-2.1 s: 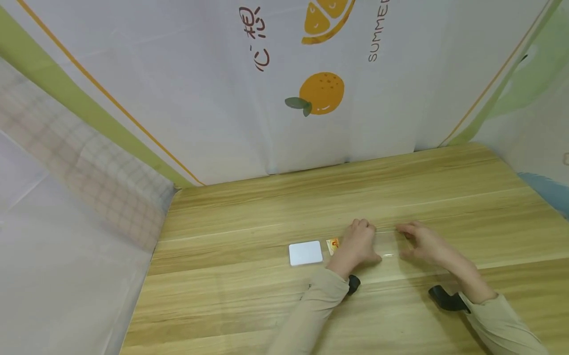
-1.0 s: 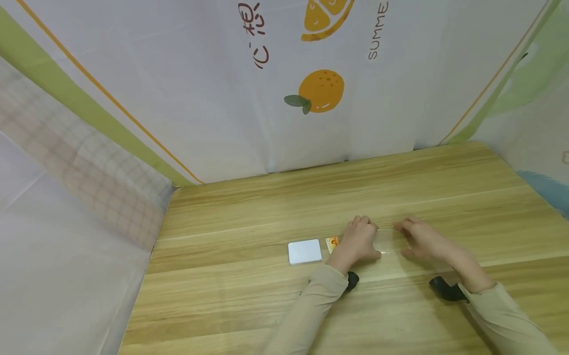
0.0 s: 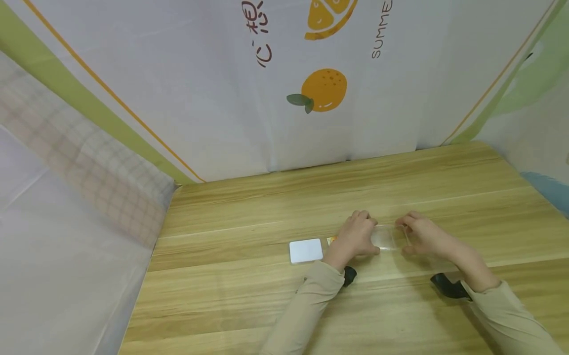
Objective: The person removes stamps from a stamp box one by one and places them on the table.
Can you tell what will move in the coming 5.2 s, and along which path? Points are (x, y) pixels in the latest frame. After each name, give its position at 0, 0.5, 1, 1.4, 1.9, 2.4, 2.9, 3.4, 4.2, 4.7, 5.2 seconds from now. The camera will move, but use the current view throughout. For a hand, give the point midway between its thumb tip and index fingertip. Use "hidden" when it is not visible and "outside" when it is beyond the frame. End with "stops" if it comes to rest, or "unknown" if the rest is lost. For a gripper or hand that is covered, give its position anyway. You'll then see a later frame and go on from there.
clear plastic box lid: (389, 237) (387, 234) (384, 231) (382, 228) (379, 228) (373, 227) (367, 227) (362, 227) (353, 226) (346, 227) (339, 227)
left hand: (373, 237) (370, 234) (369, 229) (367, 227) (363, 227) (357, 227) (351, 227) (346, 228) (336, 227) (330, 228) (322, 229)
right hand: (396, 239) (394, 235) (392, 232) (391, 230) (388, 229) (383, 228) (375, 228) (371, 228) (360, 227) (354, 226) (347, 226)

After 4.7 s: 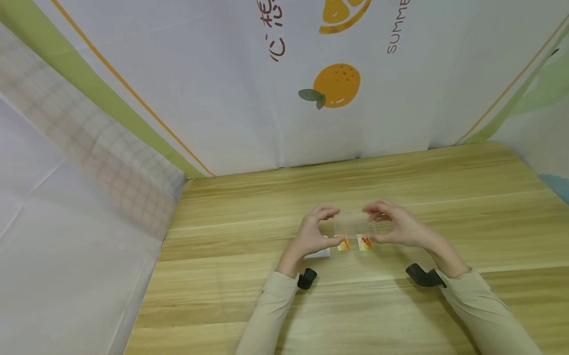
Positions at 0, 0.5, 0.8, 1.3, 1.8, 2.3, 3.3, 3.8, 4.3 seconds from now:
clear plastic box lid: (355, 225) (348, 225) (343, 225) (336, 225) (330, 228) (321, 232) (312, 238) (313, 242) (312, 244)
left hand: (338, 225) (330, 226) (327, 226) (320, 227) (313, 229) (305, 234) (297, 239) (297, 243) (296, 244)
right hand: (363, 224) (356, 224) (352, 224) (345, 225) (337, 227) (329, 231) (320, 237) (320, 241) (320, 244)

